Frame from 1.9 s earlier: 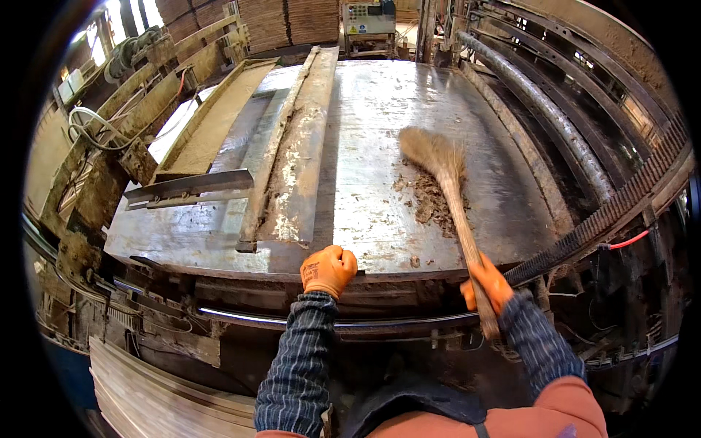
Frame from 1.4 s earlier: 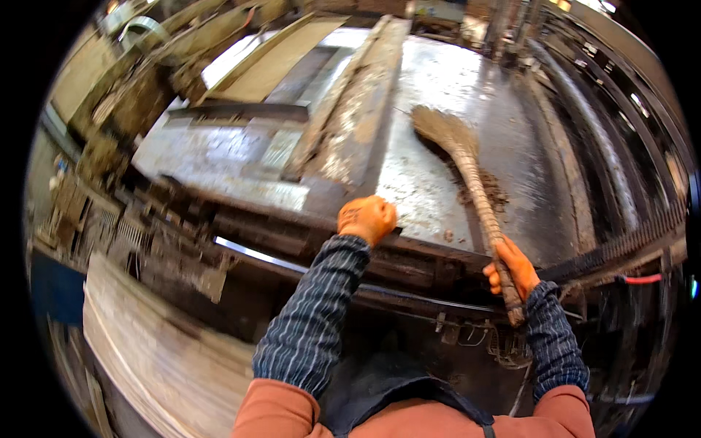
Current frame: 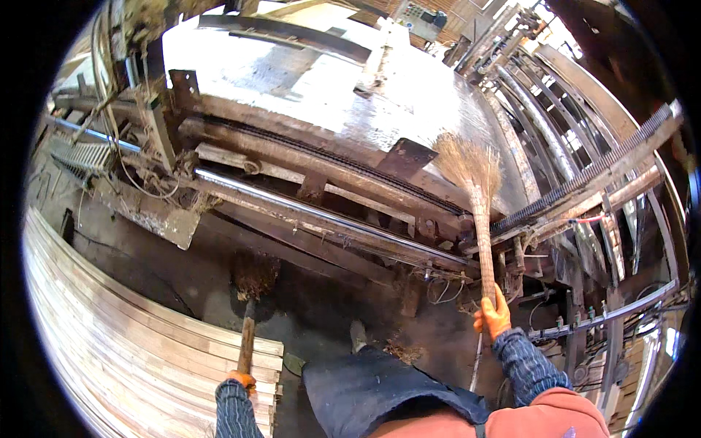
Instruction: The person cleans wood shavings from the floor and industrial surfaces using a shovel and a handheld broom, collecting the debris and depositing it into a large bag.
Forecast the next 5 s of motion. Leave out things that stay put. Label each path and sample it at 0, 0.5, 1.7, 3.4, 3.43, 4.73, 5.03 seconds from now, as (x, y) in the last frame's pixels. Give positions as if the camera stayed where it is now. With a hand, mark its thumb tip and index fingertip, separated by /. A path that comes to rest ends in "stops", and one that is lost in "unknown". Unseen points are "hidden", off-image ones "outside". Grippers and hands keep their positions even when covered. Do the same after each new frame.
straw hand broom: (481, 214) (486, 225) (506, 186) (478, 191) (479, 193) (449, 130) (463, 176)
wooden-handled metal shovel: (248, 334) (291, 383) (405, 307) (402, 294) (400, 293) (407, 284) (401, 288)
left hand: (252, 383)/(250, 385) outside (407, 433)/(379, 421) (405, 412)/(374, 403) (400, 413)/(373, 403) (430, 400)/(397, 394) (416, 401)/(384, 396)
right hand: (484, 295)/(491, 280) (488, 300)/(489, 286) (491, 220)/(491, 215) (496, 255)/(492, 241) (498, 263)/(494, 248) (458, 165)/(452, 160) (492, 243)/(483, 227)

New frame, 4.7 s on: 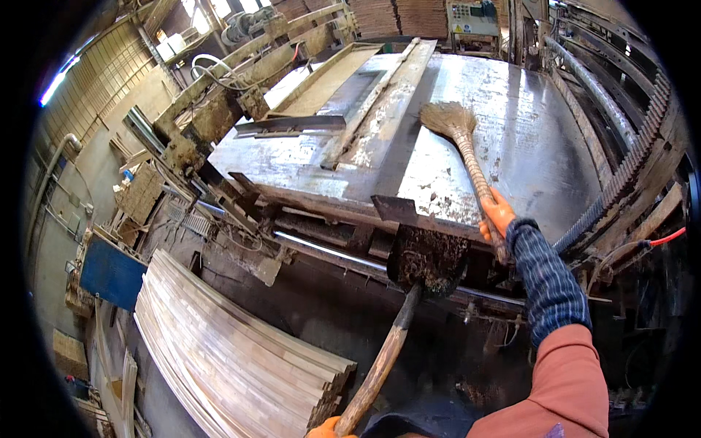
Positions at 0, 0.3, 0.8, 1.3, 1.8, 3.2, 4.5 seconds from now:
straw hand broom: (470, 159) (467, 219) (527, 231) (485, 304) outside (480, 424) (441, 403)
wooden-handled metal shovel: (396, 334) (392, 336) (387, 337) (378, 366) (334, 433) outside outside
left hand: (358, 435)/(346, 418) (354, 431)/(341, 415) (348, 427)/(336, 414) outside/(328, 434) outside outside outside
right hand: (484, 199)/(489, 191) (506, 300)/(507, 277) (539, 327)/(545, 302) (489, 397)/(502, 370) outside outside (476, 434)/(476, 416)

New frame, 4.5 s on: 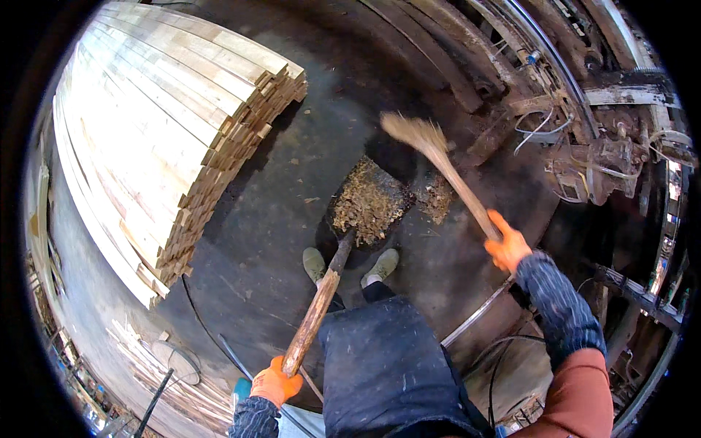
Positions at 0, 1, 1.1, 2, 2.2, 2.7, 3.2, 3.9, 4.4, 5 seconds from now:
straw hand broom: (447, 170) (480, 226) (485, 226) (451, 254) (471, 224) (443, 279) (419, 277) (435, 293) (434, 294) (410, 298)
wooden-handled metal shovel: (328, 285) (311, 269) (314, 266) (341, 270) (349, 269) (323, 250) (286, 216) (317, 265) (280, 253) (303, 271)
left hand: (300, 377)/(281, 359) (255, 351)/(243, 328) (255, 342)/(243, 319) (295, 333)/(282, 312) (304, 342)/(287, 321) (263, 302)/(252, 282) (234, 238)/(231, 219) (260, 322)/(249, 303) (223, 294)/(216, 272) (245, 330)/(235, 310)
right hand: (491, 245)/(492, 215) (492, 296)/(503, 274) (485, 284)/(495, 267) (462, 336)/(472, 310) (471, 278)/(480, 256) (439, 359)/(454, 336) (405, 344)/(421, 326) (435, 371)/(449, 347) (436, 362)/(447, 338) (407, 366)/(418, 340)

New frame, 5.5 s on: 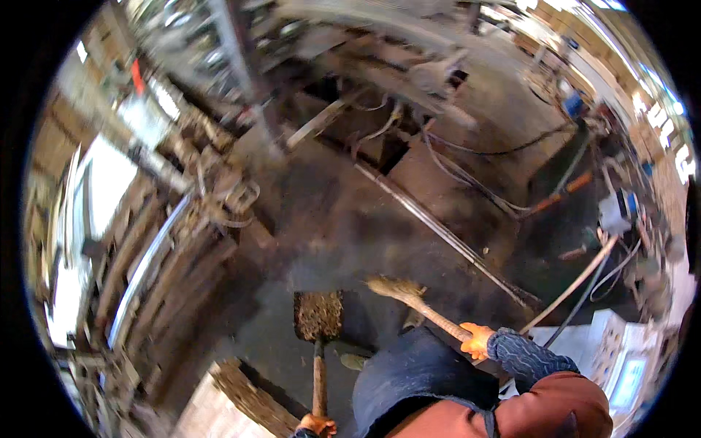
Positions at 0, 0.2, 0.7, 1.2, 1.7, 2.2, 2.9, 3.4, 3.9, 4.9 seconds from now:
straw hand broom: (425, 310) (466, 299) (519, 221) (537, 167) (538, 111) (539, 102) (557, 100) (567, 85) (578, 83) (595, 78)
wooden-handled metal shovel: (319, 370) (331, 352) (404, 268) (458, 171) (471, 114) (480, 90) (505, 72) (525, 67) (556, 64) (575, 66)
left hand: (333, 420)/(335, 422) (336, 411)/(334, 407) (387, 327)/(382, 332) (442, 208)/(438, 213) (462, 141)/(460, 145) (479, 100)/(479, 102) (496, 74)/(498, 76) (515, 60)/(512, 62) (547, 56)/(544, 58) (569, 62)/(566, 62)
right hand: (464, 350)/(464, 327) (484, 345)/(485, 336) (527, 262)/(523, 260) (549, 204)/(541, 206) (552, 139)/(548, 144) (544, 113)/(541, 118) (559, 105)/(557, 109) (566, 86)/(565, 91) (577, 82)/(577, 88) (593, 78)/(594, 83)

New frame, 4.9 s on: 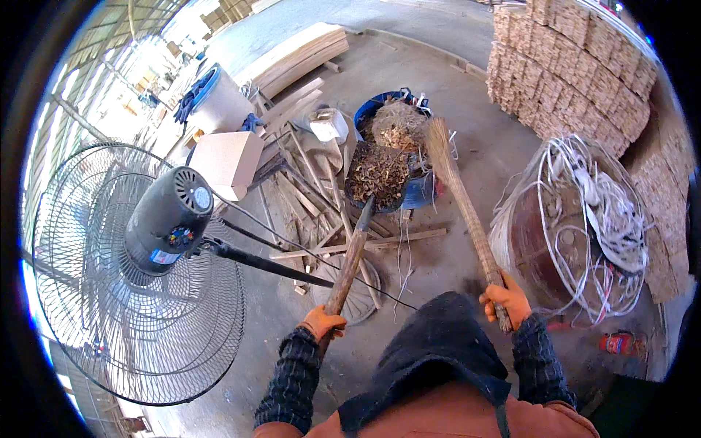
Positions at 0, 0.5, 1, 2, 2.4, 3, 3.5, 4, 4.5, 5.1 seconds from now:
straw hand broom: (464, 208) (418, 109) (416, 93) (428, 101) (423, 114) (429, 119) (426, 119) (431, 109) (445, 71) (422, 81)
wooden-handled metal shovel: (354, 250) (358, 214) (311, 143) (306, 58) (310, 61) (301, 67) (298, 80) (293, 78) (309, 57) (401, 164)
left hand: (346, 319)/(338, 317) (337, 289)/(325, 291) (293, 131)/(286, 123) (289, 13)/(292, 8) (293, 12)/(295, 7) (275, 21)/(276, 13) (268, 33)/(269, 26) (259, 28)/(260, 21) (303, 39)/(297, 29) (412, 197)/(408, 205)
right hand: (491, 291)/(493, 268) (448, 184)/(439, 180) (439, 167)/(429, 167) (438, 174)/(435, 179) (434, 183)/(432, 189) (441, 193)/(438, 197) (438, 195)/(436, 200) (446, 191)/(445, 195) (452, 145)/(451, 148) (443, 157)/(447, 154)

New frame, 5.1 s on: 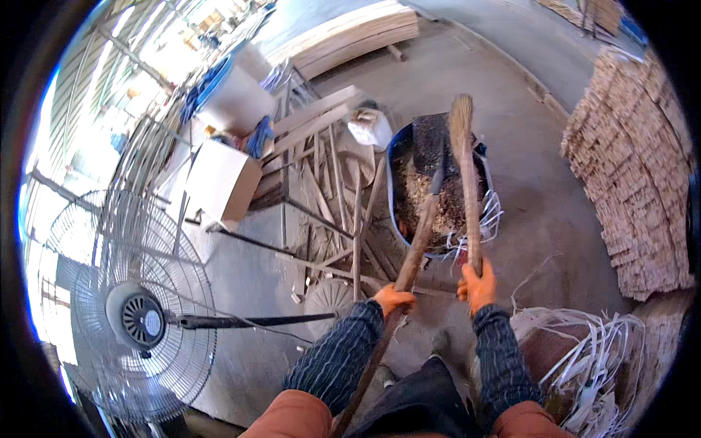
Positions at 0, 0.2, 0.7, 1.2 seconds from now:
straw hand broom: (470, 181) (456, 162) (433, 201) (388, 244)
wooden-handled metal shovel: (416, 250) (421, 261) (413, 294) (410, 319)
left hand: (412, 296)/(408, 295) (406, 351)/(409, 354) (400, 379)/(402, 376) outside
right hand: (466, 269)/(475, 258) (467, 229)/(480, 205) (450, 270)/(458, 258) (410, 371)/(414, 366)

